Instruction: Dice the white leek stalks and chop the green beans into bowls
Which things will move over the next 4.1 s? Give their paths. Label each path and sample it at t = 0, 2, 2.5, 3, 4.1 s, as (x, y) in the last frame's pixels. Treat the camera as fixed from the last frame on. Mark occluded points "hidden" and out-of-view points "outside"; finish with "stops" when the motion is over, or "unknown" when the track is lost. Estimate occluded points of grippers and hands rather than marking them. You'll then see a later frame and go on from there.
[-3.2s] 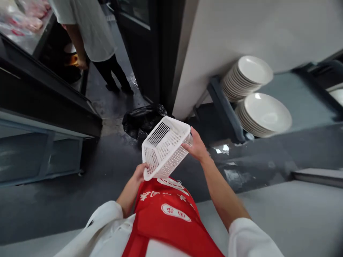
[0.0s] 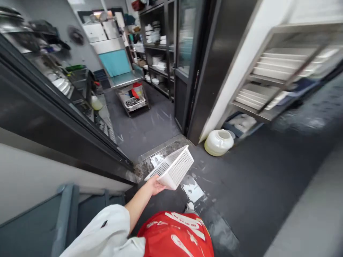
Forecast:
empty white perforated plastic basket: (171, 168) (148, 119) (148, 132) (155, 133) (342, 154)

